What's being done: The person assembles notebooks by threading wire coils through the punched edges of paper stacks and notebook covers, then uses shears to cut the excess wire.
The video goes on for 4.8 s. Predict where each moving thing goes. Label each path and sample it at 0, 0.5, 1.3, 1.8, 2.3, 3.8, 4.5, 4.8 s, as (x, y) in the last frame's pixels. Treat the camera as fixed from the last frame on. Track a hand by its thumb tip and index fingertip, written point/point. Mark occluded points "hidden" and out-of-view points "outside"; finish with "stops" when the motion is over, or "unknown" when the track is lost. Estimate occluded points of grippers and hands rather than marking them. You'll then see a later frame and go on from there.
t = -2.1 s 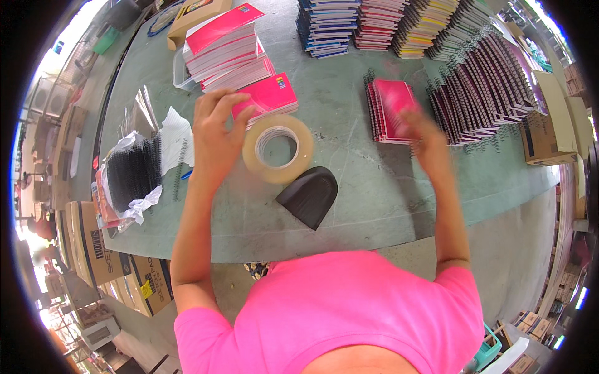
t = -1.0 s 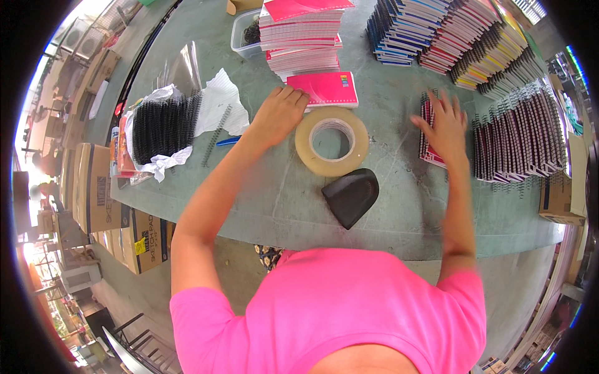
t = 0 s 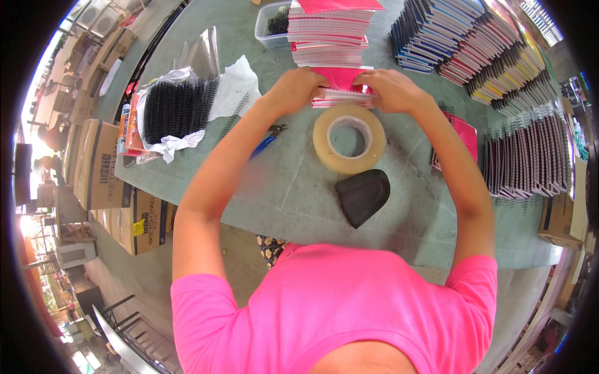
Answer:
pink punched notebook: (340, 79) (343, 87) (354, 65) (353, 113) (356, 119) (354, 116) (350, 110) (341, 114)
black wire coil: (233, 116) (233, 116) (233, 116) (233, 116) (233, 116) (304, 109) (291, 96) (284, 111)
left hand: (320, 94)/(323, 85) (320, 90)/(326, 83) (320, 81)/(319, 65) (347, 120)/(343, 108) outside (304, 111)/(300, 112) (336, 170)/(330, 147) (335, 188)/(324, 175)
right hand: (365, 105)/(357, 87) (366, 104)/(360, 88) (380, 75)/(374, 52) (357, 119)/(371, 92) (345, 117)/(341, 109) (321, 119)/(321, 106) (319, 105)/(325, 97) (352, 110)/(352, 99)

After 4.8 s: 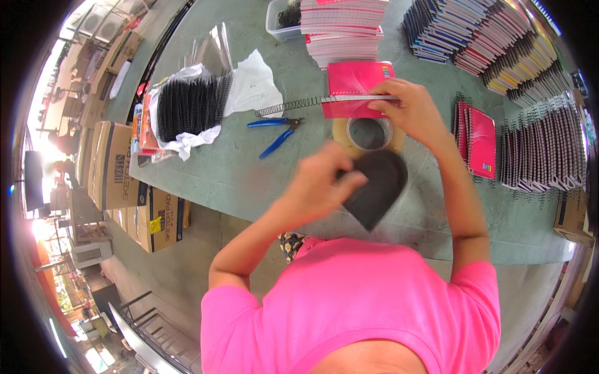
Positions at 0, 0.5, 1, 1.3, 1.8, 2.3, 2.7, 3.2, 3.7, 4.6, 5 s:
pink punched notebook: (359, 106) (368, 105) (362, 107) (374, 112) (400, 118) (367, 110) (368, 109) (372, 114) stops
black wire coil: (301, 104) (328, 92) (324, 97) (327, 98) (332, 99) (336, 100) (333, 97) (331, 109) (332, 105) (348, 109) (350, 101)
black rounded rubber pad: (374, 187) (337, 128) (341, 134) (356, 114) (374, 125) (358, 191) stops
left hand: (355, 182)/(344, 169) (321, 130)/(326, 104) (336, 118)/(345, 99) (351, 96)/(359, 79) (379, 129)/(387, 112) (432, 357)/(465, 341) (450, 318)/(488, 308) (368, 116)/(370, 101) (375, 110)/(371, 101) stops
right hand: (371, 102)/(370, 90) (379, 109)/(376, 100) (365, 113)/(360, 100) (382, 119)/(376, 103) (385, 122)/(374, 106) (383, 117)/(376, 103) (395, 116)/(393, 100) (392, 114)/(385, 100) (389, 115)/(381, 102) (390, 110)/(388, 99) (394, 114)/(389, 101)

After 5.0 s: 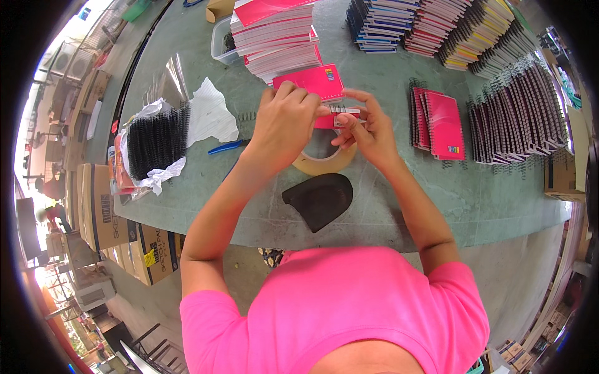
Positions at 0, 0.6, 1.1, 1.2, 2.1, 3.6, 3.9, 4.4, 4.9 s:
pink punched notebook: (324, 117) (331, 116) (334, 114) (329, 115) (441, 96) (439, 117) stops
pink punched notebook: (309, 83) (309, 83) (309, 83) (309, 83) (309, 83) (310, 83) (323, 86) (319, 89) (314, 99)
black wire coil: (296, 112) (302, 112) (305, 108) (304, 109) (432, 73) (423, 117) stops
left hand: (321, 119)/(314, 106) (334, 117)/(327, 102) (345, 121)/(342, 109) (349, 124)/(351, 111) (423, 87)/(424, 56) (325, 94)/(328, 88) (308, 89)/(323, 77) (292, 94)/(301, 78) (291, 117)/(283, 94)
right hand: (342, 116)/(335, 104) (350, 122)/(340, 111) (349, 123)/(342, 117) (349, 123)/(344, 117) (479, 118)/(471, 109) (355, 91)/(353, 67) (338, 88)/(326, 63) (352, 91)/(339, 80) (347, 93)/(354, 76)

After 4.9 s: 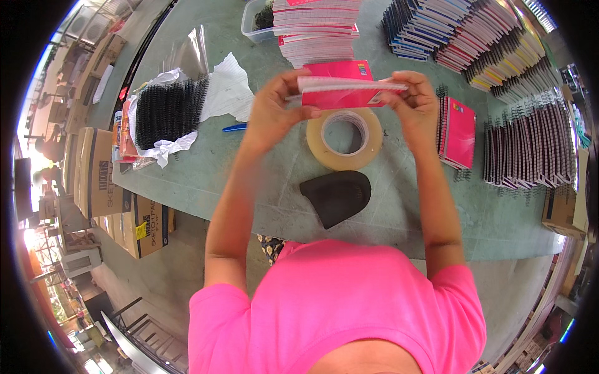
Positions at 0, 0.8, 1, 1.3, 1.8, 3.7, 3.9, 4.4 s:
pink punched notebook: (348, 93) (348, 100) (338, 103) (344, 111) (337, 105) stops
black wire coil: hidden hidden hidden hidden (210, 96) (288, 100) (291, 104) (299, 104)
left hand: (320, 106)/(316, 82) (340, 110)/(334, 91) (338, 115)/(336, 100) (282, 98)/(274, 88) (202, 102)/(195, 108) (299, 106)/(292, 93) (306, 107)/(298, 93) (305, 113)/(297, 99)
right hand: (381, 93)/(390, 77) (354, 108)/(363, 83) (347, 99)/(362, 70) (335, 113)/(340, 104) (328, 103)/(334, 94) (321, 103)/(319, 85) (324, 107)/(321, 94) (324, 109)/(317, 95)

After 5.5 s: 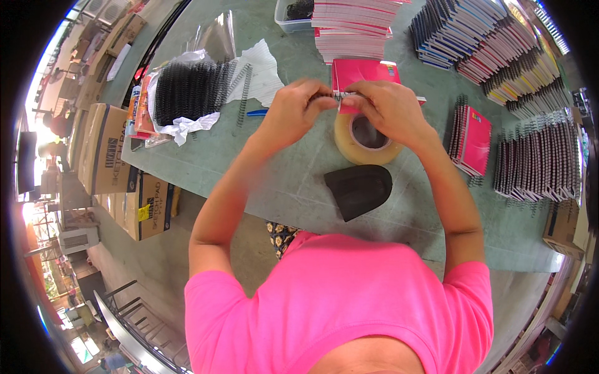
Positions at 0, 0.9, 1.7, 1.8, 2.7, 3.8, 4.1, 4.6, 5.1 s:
pink punched notebook: (373, 101) (375, 100) (377, 97) (376, 98) (378, 103) (374, 100) (381, 111) (380, 106) (386, 110)
black wire coil: (326, 94) (300, 96) (304, 88) (307, 88) (306, 76) (299, 80) (294, 85) (304, 89) hidden
black rounded rubber pad: (358, 190) (358, 190) (358, 190) (358, 190) (358, 190) (334, 96) (349, 123) (360, 113) (378, 99)
blue-handled wire shears: (261, 114) (287, 145) (325, 94) (327, 95) (331, 97) (294, 117) (282, 124) stops
left hand: (333, 106)/(326, 93) (267, 159)/(277, 136) (321, 109)/(307, 93) (321, 109)/(307, 93) (312, 112)/(304, 97) (324, 86)/(331, 60) (341, 107)/(355, 92) (352, 98)/(367, 81) (368, 91)/(380, 69)
right hand: (354, 101)/(352, 91) (351, 98)/(351, 86) (348, 96)/(356, 87) (346, 94)/(355, 87) (348, 97)/(358, 92) (385, 99)/(384, 94) (388, 101)/(387, 97) (379, 108)/(379, 97) (382, 117)/(378, 102)

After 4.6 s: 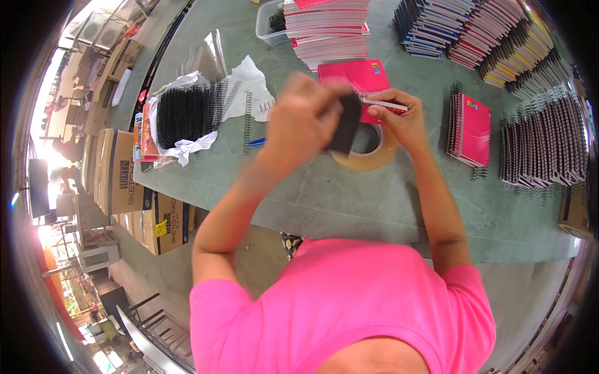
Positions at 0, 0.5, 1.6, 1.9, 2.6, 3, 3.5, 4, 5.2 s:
pink punched notebook: (368, 108) (375, 112) (368, 108) (364, 107) (367, 109) (355, 107) (377, 116) (393, 118) (370, 112)
black wire coil: (290, 103) hidden (320, 106) (318, 103) (305, 100) (321, 92) hidden hidden (351, 105)
black rounded rubber pad: (341, 122) (354, 105) (330, 174) (330, 174) (330, 174) (328, 172) (353, 120) (374, 107) (318, 202)
left hand: (333, 106)/(345, 88) (347, 97)/(354, 73) (362, 118)/(362, 102) (354, 113)/(352, 95) (363, 121)/(354, 101) (327, 161)/(311, 138) (348, 104)/(348, 93) (373, 110)/(375, 101) (381, 113)/(383, 96)
right hand: (366, 111)/(366, 99) (372, 119)/(366, 104) (382, 116)/(371, 99) (380, 114)/(369, 97) (377, 114)/(370, 98) (385, 110)/(384, 98) (379, 115)/(371, 106) (398, 104)/(372, 106) (391, 118)/(384, 112)

